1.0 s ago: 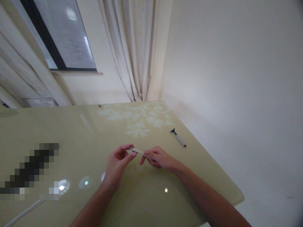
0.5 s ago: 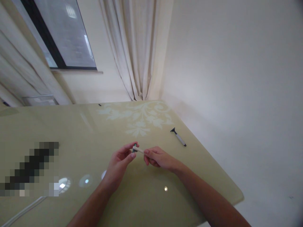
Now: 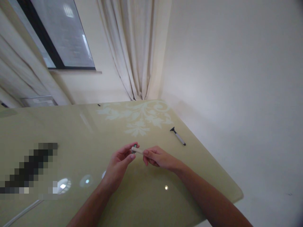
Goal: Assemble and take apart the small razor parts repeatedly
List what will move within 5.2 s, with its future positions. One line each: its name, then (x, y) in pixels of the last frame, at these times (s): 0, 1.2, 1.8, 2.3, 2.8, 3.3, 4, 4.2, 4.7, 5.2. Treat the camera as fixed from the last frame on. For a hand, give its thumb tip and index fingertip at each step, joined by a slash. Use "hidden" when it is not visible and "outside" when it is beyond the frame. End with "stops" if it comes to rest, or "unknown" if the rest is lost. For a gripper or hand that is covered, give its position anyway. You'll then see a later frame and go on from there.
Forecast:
white toothbrush with dark bristles: (144, 153) (190, 129) (190, 133) (187, 132) (187, 132) (187, 132) (183, 134) (174, 137) (134, 140) (135, 140)
black and silver razor handle: (179, 137) (179, 137) (179, 137) (177, 134) (165, 136) (130, 141) (126, 143) stops
small razor blade cartridge: (134, 149) (162, 145) (169, 138) (169, 138) (120, 143) (117, 144) (115, 144) stops
small razor blade cartridge: (172, 129) (172, 129) (172, 129) (172, 129) (159, 127) (127, 132) (123, 134) stops
left hand: (135, 154)/(135, 144) (162, 149)/(161, 140) (170, 140)/(167, 136) (170, 140)/(169, 135) (121, 145)/(120, 141) (119, 146)/(119, 143) (115, 145)/(117, 141) (116, 145)/(116, 142) (115, 144)/(114, 140) (125, 147)/(125, 154)
right hand: (143, 150)/(146, 165) (181, 128)/(178, 130) (183, 134)/(180, 132) (176, 133)/(178, 136) (163, 134)/(165, 136) (130, 139)/(133, 141) (181, 134)/(184, 132) (175, 138)/(173, 138) (133, 145)/(138, 140) (141, 141)/(141, 147)

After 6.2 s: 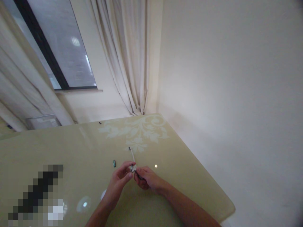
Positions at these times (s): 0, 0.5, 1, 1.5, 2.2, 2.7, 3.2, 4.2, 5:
black and silver razor handle: (138, 175) (168, 149) (168, 148) (153, 157) (148, 163) (148, 174) (147, 166) (143, 170) (144, 168)
small razor blade cartridge: (114, 163) (114, 163) (114, 163) (117, 162) (139, 169) (139, 173) (133, 164) (134, 166) (135, 167)
small razor blade cartridge: (132, 168) (158, 157) (161, 155) (163, 152) stops
left hand: (133, 172)/(134, 164) (160, 159)/(158, 154) (136, 160)/(137, 162) (119, 163)/(118, 159) (140, 174)/(138, 161) (138, 168)/(140, 177) (130, 165)/(135, 161) (134, 170)/(135, 162) (137, 171)/(136, 163)
right hand: (137, 166)/(138, 182) (171, 139)/(166, 150) (171, 139)/(167, 148) (149, 152)/(149, 161) (139, 167)/(141, 168) (139, 176)/(139, 173) (141, 165)/(140, 171) (138, 169)/(137, 178) (139, 167)/(140, 176)

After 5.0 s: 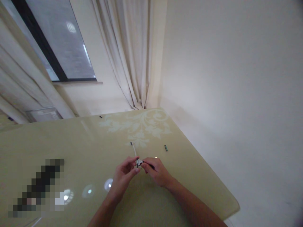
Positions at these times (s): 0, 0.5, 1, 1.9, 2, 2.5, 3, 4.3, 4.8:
white toothbrush with dark bristles: (135, 153) (135, 153) (162, 147) (173, 143) (172, 142) (152, 157) (153, 162) (147, 162) (144, 165)
black and silver razor handle: (147, 164) (170, 141) hidden hidden hidden (175, 151) stops
small razor blade cartridge: (138, 163) (166, 137) hidden hidden hidden (169, 141) stops
small razor blade cartridge: (166, 148) (166, 148) (166, 148) (166, 148) (166, 181) (141, 163) (144, 164) (134, 160) (134, 157)
left hand: (140, 168)/(139, 159) (137, 159)/(135, 165) (156, 155)/(155, 160) (166, 186)/(165, 166) (166, 192)/(168, 172) (143, 165)/(139, 158) (143, 165)/(142, 161) (136, 162)/(135, 154) (135, 161)/(135, 153)
right hand: (141, 163)/(142, 172) (168, 141)/(169, 142) (163, 140)/(164, 145) (166, 138)/(164, 144) (165, 139)/(164, 145) (144, 158)/(144, 163) (145, 161)/(147, 164) (143, 161)/(137, 155) (141, 165)/(136, 162)

